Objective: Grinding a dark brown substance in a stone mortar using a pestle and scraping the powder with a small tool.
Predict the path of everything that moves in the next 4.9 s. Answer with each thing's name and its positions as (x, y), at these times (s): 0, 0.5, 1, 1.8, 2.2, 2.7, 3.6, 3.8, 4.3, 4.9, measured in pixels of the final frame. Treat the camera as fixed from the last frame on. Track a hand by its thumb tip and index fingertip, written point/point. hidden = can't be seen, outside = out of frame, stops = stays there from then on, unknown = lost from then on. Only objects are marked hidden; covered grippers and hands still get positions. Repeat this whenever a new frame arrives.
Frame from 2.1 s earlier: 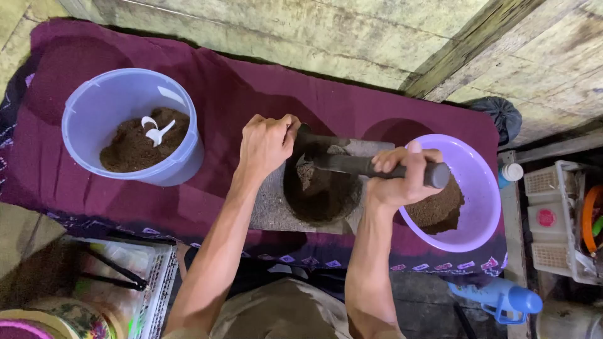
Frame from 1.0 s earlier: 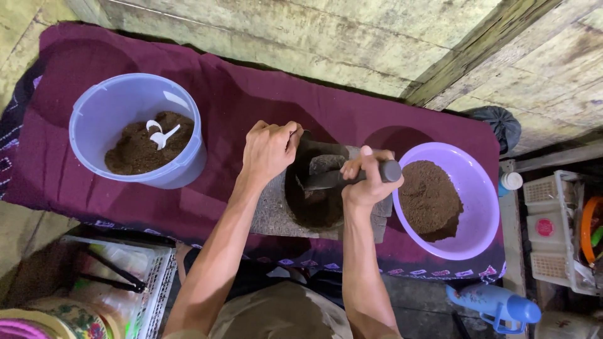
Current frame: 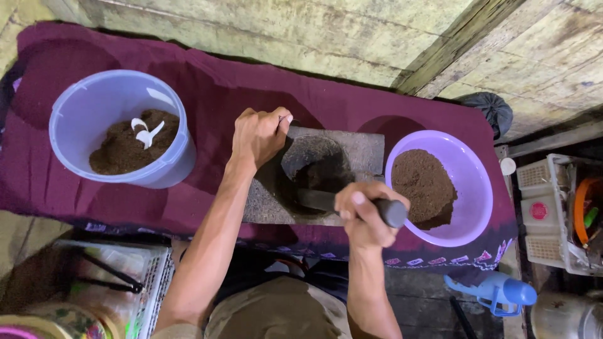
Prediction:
dark cylindrical pestle: (347, 204) (367, 208) (357, 198) (359, 193) (361, 186) (361, 187) (361, 197) (363, 196) (370, 193) (362, 183)
small metal spoon: hidden hidden hidden (297, 111) (311, 116) (320, 141) (312, 151) stops
left hand: (287, 120)/(284, 123) (290, 116)/(285, 121) (289, 117)/(287, 120) (290, 106)/(291, 107) (298, 131)/(305, 122) (309, 149)/(315, 151) (307, 150)/(304, 157) (305, 158)/(300, 167) (301, 161)/(290, 170) (300, 164)/(294, 168)
right hand: (356, 200)/(361, 214) (376, 200)/(378, 215) (366, 187)/(364, 204) (368, 180)/(365, 198) (370, 172)/(368, 189) (369, 172)/(367, 190) (365, 180)/(364, 199) (366, 179)/(367, 197) (384, 178)/(382, 198) (375, 171)/(380, 184)

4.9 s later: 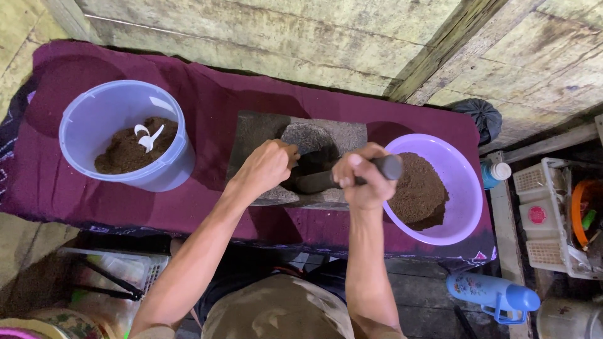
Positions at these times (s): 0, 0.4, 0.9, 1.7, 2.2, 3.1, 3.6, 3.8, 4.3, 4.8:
dark cylindrical pestle: (345, 175) (354, 177) (346, 180) (342, 176) (324, 160) (277, 159) (278, 167) (257, 165) (264, 120) (270, 118)
small metal spoon: (305, 154) (308, 152) (311, 150) (315, 147) (301, 140) hidden hidden hidden (317, 175) (297, 169)
left hand: (292, 165)/(286, 168) (289, 165)/(288, 167) (296, 158)/(292, 168) (315, 148)/(314, 150) (272, 133)/(281, 132) (296, 143)/(286, 163) (303, 155)/(290, 173) (293, 152)/(274, 173) (279, 83)/(268, 106) (279, 81)/(270, 101)
right hand: (356, 163)/(361, 175) (365, 164)/(372, 180) (346, 165)/(353, 180) (346, 156)/(348, 174) (374, 145)/(332, 134) (313, 147)/(314, 146) (331, 166)/(330, 164) (320, 177)/(323, 178) (320, 176)/(323, 181) (315, 174)/(302, 176)

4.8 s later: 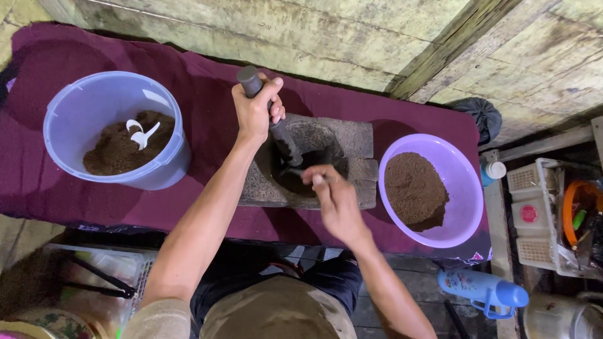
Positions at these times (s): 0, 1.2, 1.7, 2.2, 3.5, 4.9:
dark cylindrical pestle: (272, 119) (272, 120) (271, 121) (271, 121) (272, 124) (289, 197)
small metal spoon: (300, 172) (319, 177) (335, 176) (336, 169) (320, 159) hidden
left hand: (282, 79)/(273, 101) (282, 80)/(275, 102) (282, 82)/(274, 103) (282, 82)/(274, 104) (283, 86)/(274, 106) (314, 199)/(299, 213)
right hand: (320, 179)/(305, 180) (334, 159)/(319, 171) (353, 156)/(339, 170) (354, 144)/(341, 160) (321, 161)/(318, 153) (319, 115)/(325, 125)

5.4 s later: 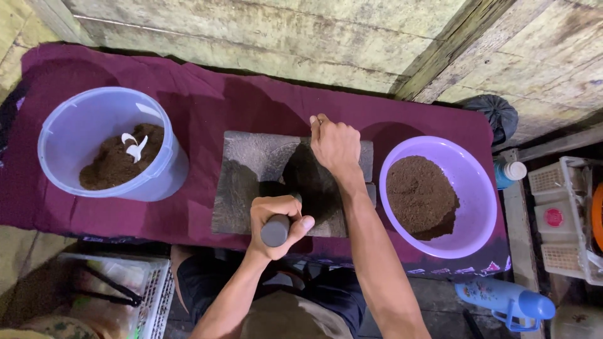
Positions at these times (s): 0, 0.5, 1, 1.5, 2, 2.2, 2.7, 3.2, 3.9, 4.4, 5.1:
dark cylindrical pestle: (284, 218) (290, 243) (283, 247) (296, 255) (284, 260) (284, 238) (285, 230) (281, 225) (285, 244) (280, 233) (278, 225)
left hand: (310, 212)/(291, 232) (325, 249)/(292, 258) (313, 243)/(285, 259) (330, 269)/(305, 282) (312, 277)/(294, 288) (312, 243)/(296, 258) (314, 227)/(295, 244) (306, 222)/(290, 240) (315, 246)/(295, 262) (309, 229)/(290, 250) (302, 218)/(288, 236)
right hand: (312, 122)/(318, 123) (318, 122)/(322, 134) (318, 124)/(323, 136) (317, 127)/(322, 125) (316, 128)/(322, 134) stops

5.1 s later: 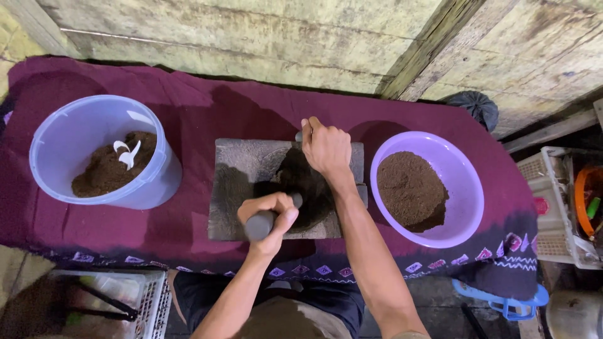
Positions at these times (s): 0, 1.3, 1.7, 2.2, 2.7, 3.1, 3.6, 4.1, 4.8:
dark cylindrical pestle: (274, 216) (279, 208) (257, 221) (277, 223) (260, 216) (262, 226) (258, 223) (275, 229) (280, 212)
left hand: (297, 207)/(285, 227) (310, 198)/(294, 218) (294, 222)/(268, 236) (312, 221)/(285, 236) (289, 210)/(261, 229) (296, 223)/(271, 238) (290, 216)/(257, 233) (311, 224)/(277, 239) (309, 205)/(288, 222)

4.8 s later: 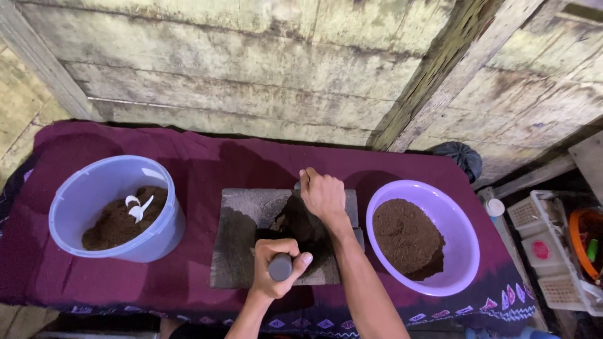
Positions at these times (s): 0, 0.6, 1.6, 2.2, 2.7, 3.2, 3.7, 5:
dark cylindrical pestle: (283, 260) (291, 268) (276, 265) (284, 279) (275, 273) (270, 266) (285, 259) (273, 253)
left hand: (309, 253)/(289, 270) (321, 261)/(295, 278) (303, 256)/(284, 278) (313, 279)/(289, 297) (298, 272)/(272, 287) (292, 261)/(273, 278) (308, 256)/(291, 274) (297, 247)/(278, 264)

